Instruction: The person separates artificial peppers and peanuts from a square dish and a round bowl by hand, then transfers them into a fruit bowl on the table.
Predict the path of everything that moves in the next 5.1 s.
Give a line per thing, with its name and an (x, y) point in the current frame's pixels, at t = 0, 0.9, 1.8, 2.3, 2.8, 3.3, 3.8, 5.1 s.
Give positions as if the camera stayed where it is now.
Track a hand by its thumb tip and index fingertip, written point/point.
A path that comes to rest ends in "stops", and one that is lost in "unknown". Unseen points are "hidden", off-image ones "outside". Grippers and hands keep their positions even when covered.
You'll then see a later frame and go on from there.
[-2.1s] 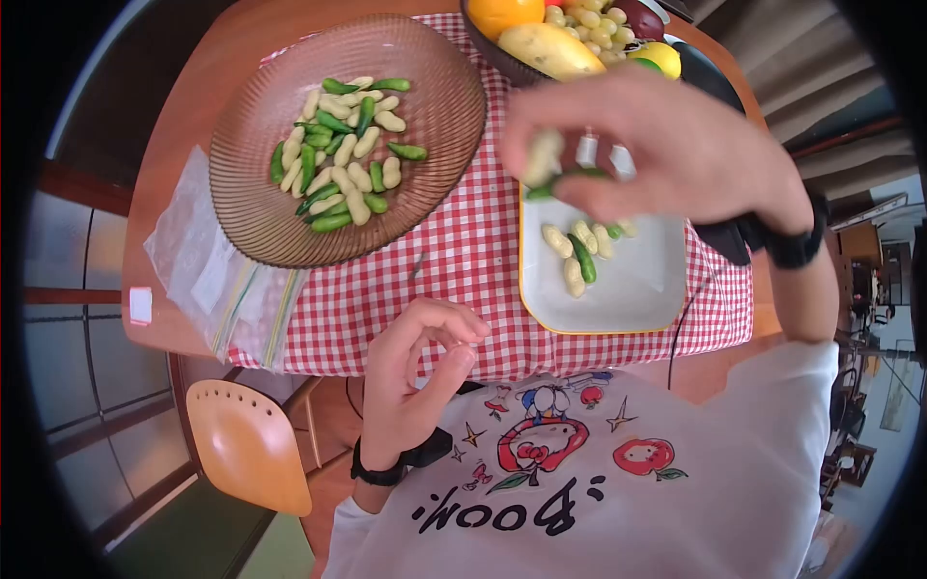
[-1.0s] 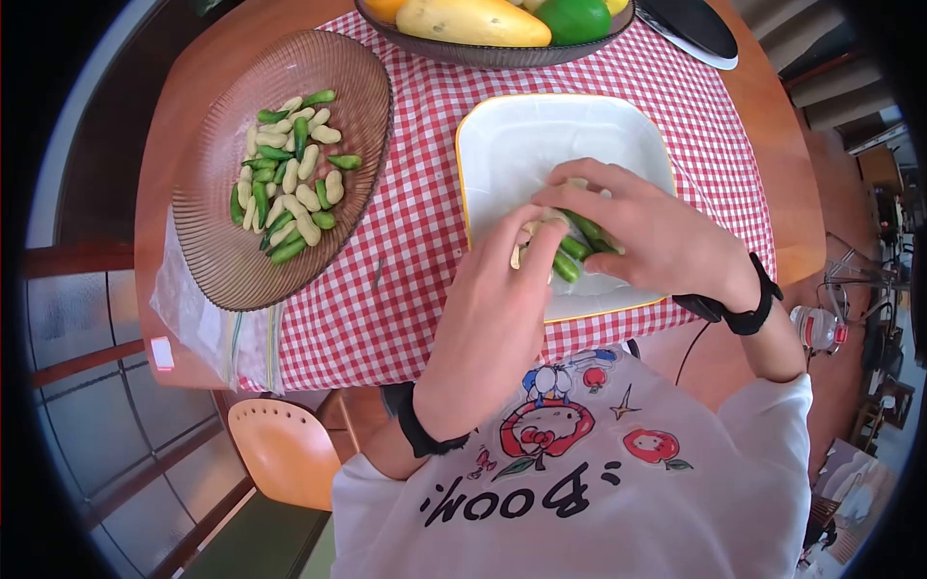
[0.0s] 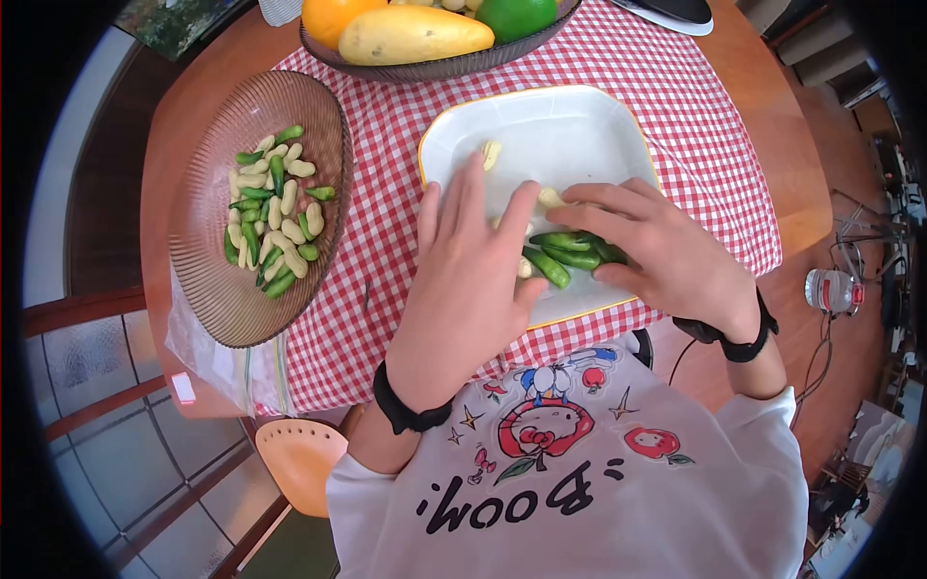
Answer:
left hand: (524, 272)/(534, 185) (534, 280)/(540, 209) (542, 288)/(547, 203) (541, 290)/(539, 212) (541, 281)/(537, 232) (526, 291)/(530, 211) (535, 285)/(539, 209) (532, 287)/(538, 220)
right hand: (605, 273)/(561, 221) (583, 276)/(547, 207) (586, 282)/(547, 230) (590, 278)/(556, 222) (585, 256)/(559, 222) (611, 272)/(571, 219) (578, 274)/(551, 223) (574, 283)/(551, 226)

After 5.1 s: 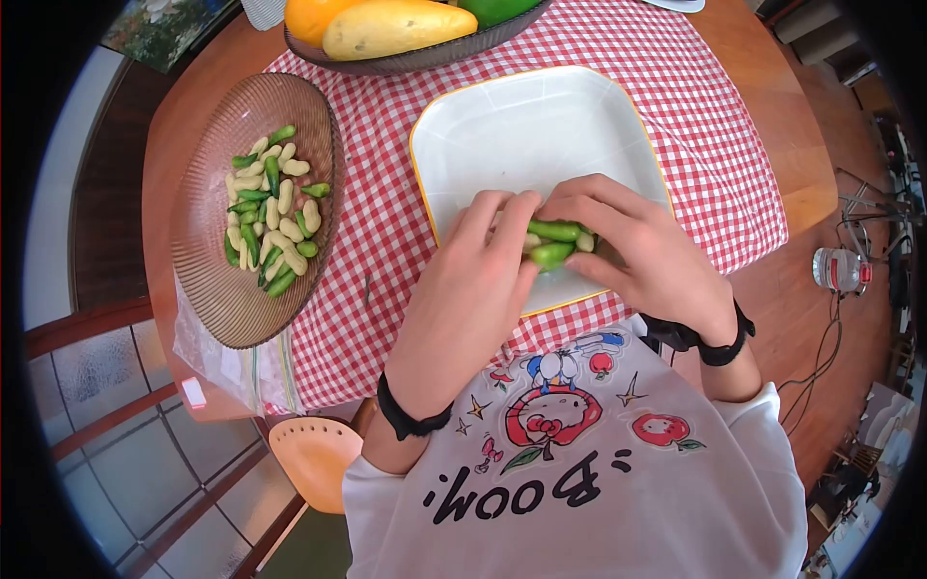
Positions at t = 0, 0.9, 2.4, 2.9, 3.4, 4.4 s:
bunch of green peppers and peanuts: (555, 242) (557, 233) (564, 260) (556, 247) (560, 257) (566, 264)
left hand: (532, 273)/(534, 203) (542, 271)/(540, 191) (536, 284)/(547, 221) (530, 290)/(529, 199) (544, 284)/(544, 207) (543, 290)/(541, 239)
right hand: (574, 267)/(547, 209) (574, 265)/(552, 192) (589, 274)/(559, 232) (593, 279)/(569, 205) (560, 286)/(551, 226) (568, 285)/(552, 245)

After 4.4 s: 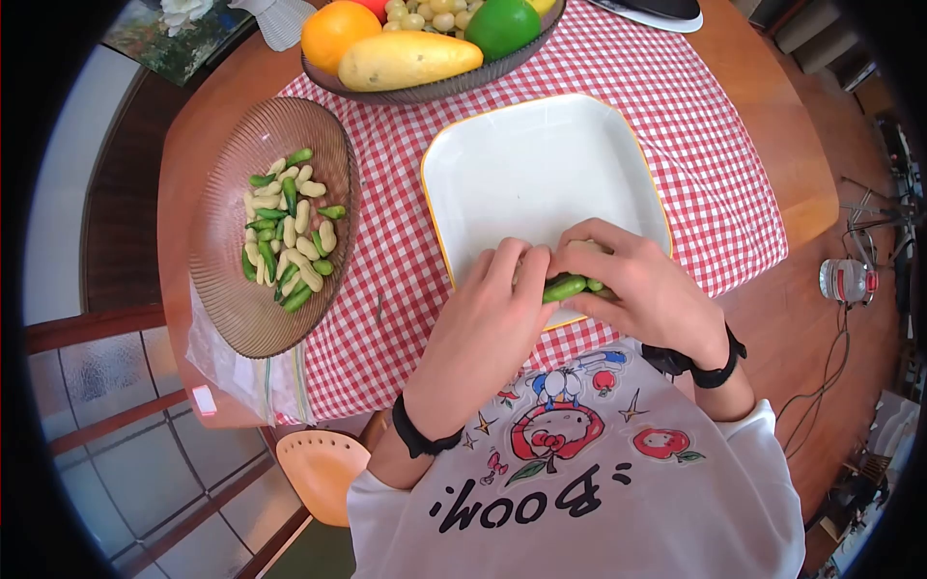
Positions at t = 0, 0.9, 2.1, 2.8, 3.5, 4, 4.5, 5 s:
bunch of green peppers and peanuts: (566, 285) (573, 285) (562, 283) (543, 298) (600, 228) (597, 205) (576, 22) outside
handful of peanuts and green pepper: hidden hidden (524, 264) (525, 258) (548, 243) (535, 217) (341, 92) outside
left hand: (546, 310)/(543, 261) (529, 304)/(540, 255) (524, 283)/(519, 256) (523, 279)/(520, 250) (551, 273)/(544, 242) (529, 255)/(527, 219) (333, 148)/(322, 114) (357, 0)/(342, 16)
right hand: (569, 305)/(553, 267) (572, 309)/(552, 275) (565, 304)/(537, 277) (550, 315)/(526, 302) (594, 250)/(560, 232) (599, 231)/(570, 208) (565, 46)/(525, 28) (397, 3)/outside

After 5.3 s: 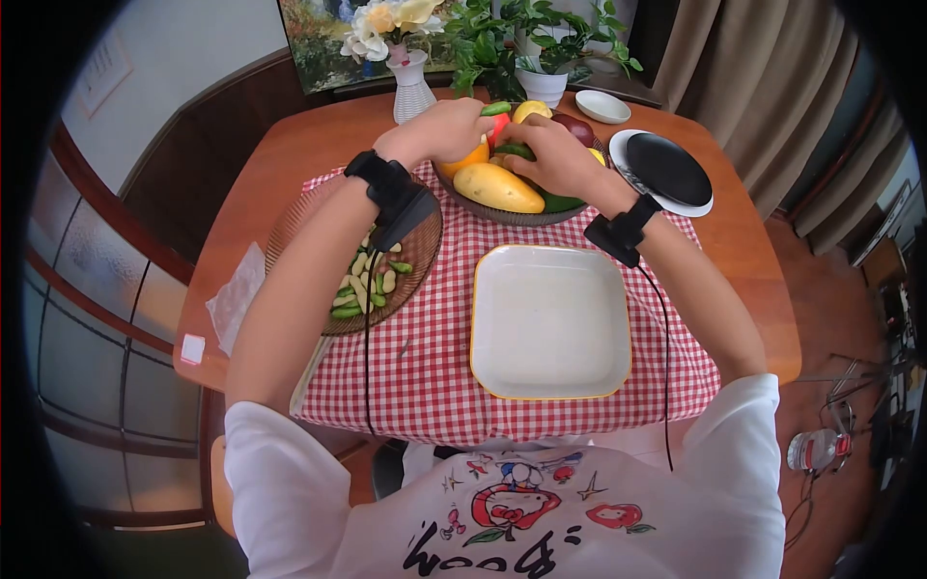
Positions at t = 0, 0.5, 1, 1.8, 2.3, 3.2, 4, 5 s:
bunch of green peppers and peanuts: (516, 151) (537, 166) (540, 168) (522, 168) stops
handful of peanuts and green pepper: (492, 110) (514, 110) (515, 137) (506, 144) hidden hidden hidden hidden
bunch of green peppers and peanuts: hidden hidden hidden hidden hidden (349, 248) (357, 251) (555, 325)
left hand: (493, 123)/(476, 125) (515, 120)/(497, 118) (515, 129)/(518, 115) (366, 207)/(390, 163) (382, 379)/(381, 347) (412, 381)/(408, 353) (414, 378)/(409, 350) (473, 380)/(481, 355)
right hand: (507, 162)/(498, 138) (535, 185)/(517, 154) (539, 184)/(527, 165) (541, 153)/(532, 142) (459, 181)/(443, 168) (365, 267)/(330, 247) (366, 264)/(351, 252) (560, 342)/(540, 327)

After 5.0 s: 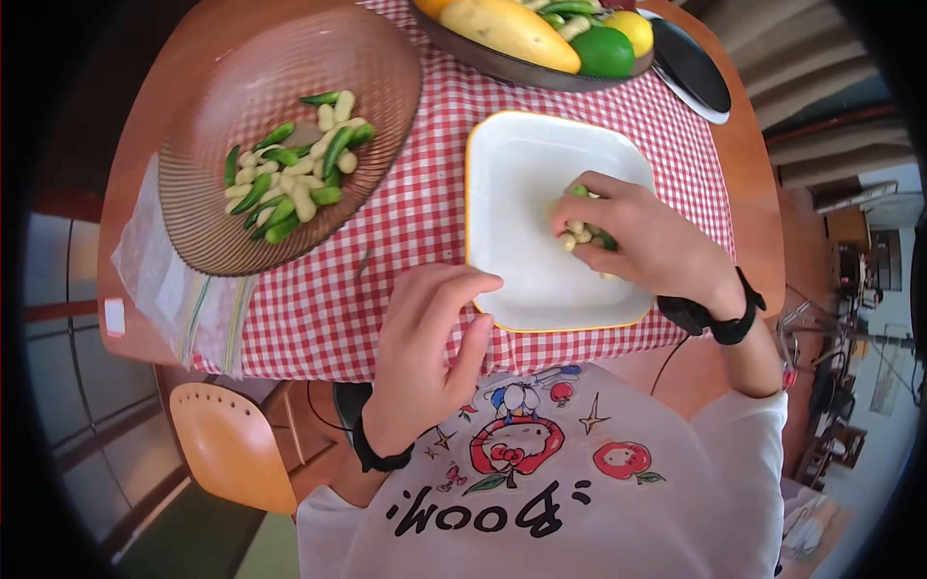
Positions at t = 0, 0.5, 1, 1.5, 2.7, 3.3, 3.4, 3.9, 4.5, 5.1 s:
bunch of green peppers and peanuts: (582, 232) (577, 243) (578, 263) (585, 265) (579, 267) (577, 279) (581, 280) (578, 278) stops
left hand: (475, 313)/(489, 280) (537, 293)/(561, 224) (543, 287)/(569, 220) (557, 300)/(575, 229) (552, 301)/(573, 247) (547, 293)/(564, 257) (547, 293)/(564, 257) (550, 302)/(573, 239) (541, 295)/(562, 255) (533, 301)/(560, 239)
right hand: (586, 254)/(563, 232) (598, 277)/(572, 216) (588, 279)/(576, 229) (618, 293)/(608, 239) (604, 303)/(597, 245) (585, 296)/(576, 257) (591, 296)/(581, 256) (597, 306)/(590, 246) (580, 303)/(579, 257) (580, 310)/(580, 233)

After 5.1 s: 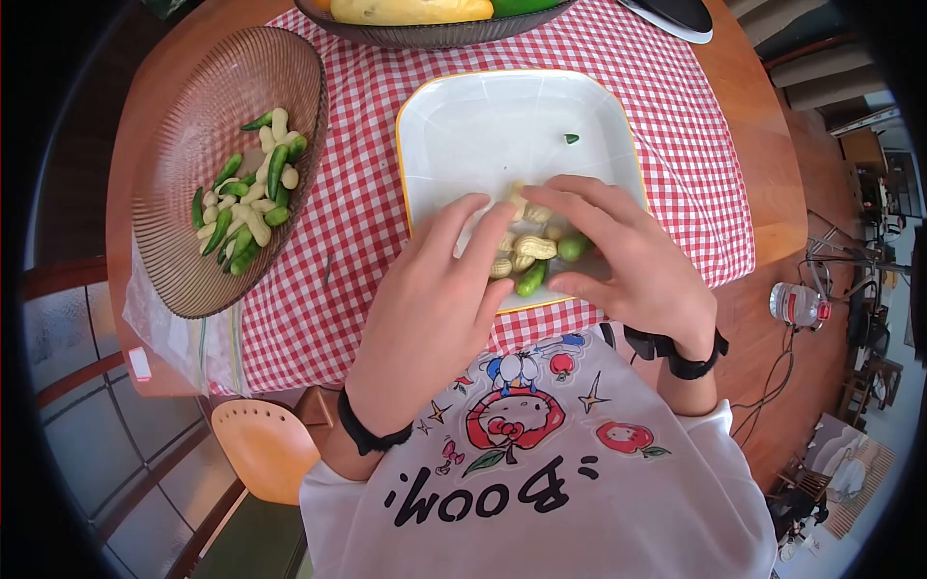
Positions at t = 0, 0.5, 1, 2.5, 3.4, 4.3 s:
bunch of green peppers and peanuts: (535, 249) (539, 254) (537, 251) (537, 257) (544, 267) (543, 265)
left hand: (494, 280)/(507, 209) (491, 271)/(507, 225) (509, 276)/(517, 213) (512, 269)/(506, 236) (487, 262)/(474, 233) (482, 263)/(468, 237)
right hand: (554, 280)/(534, 196) (532, 277)/(527, 230) (545, 278)/(533, 211) (535, 280)/(517, 240) (531, 283)/(508, 252) (526, 284)/(505, 255)

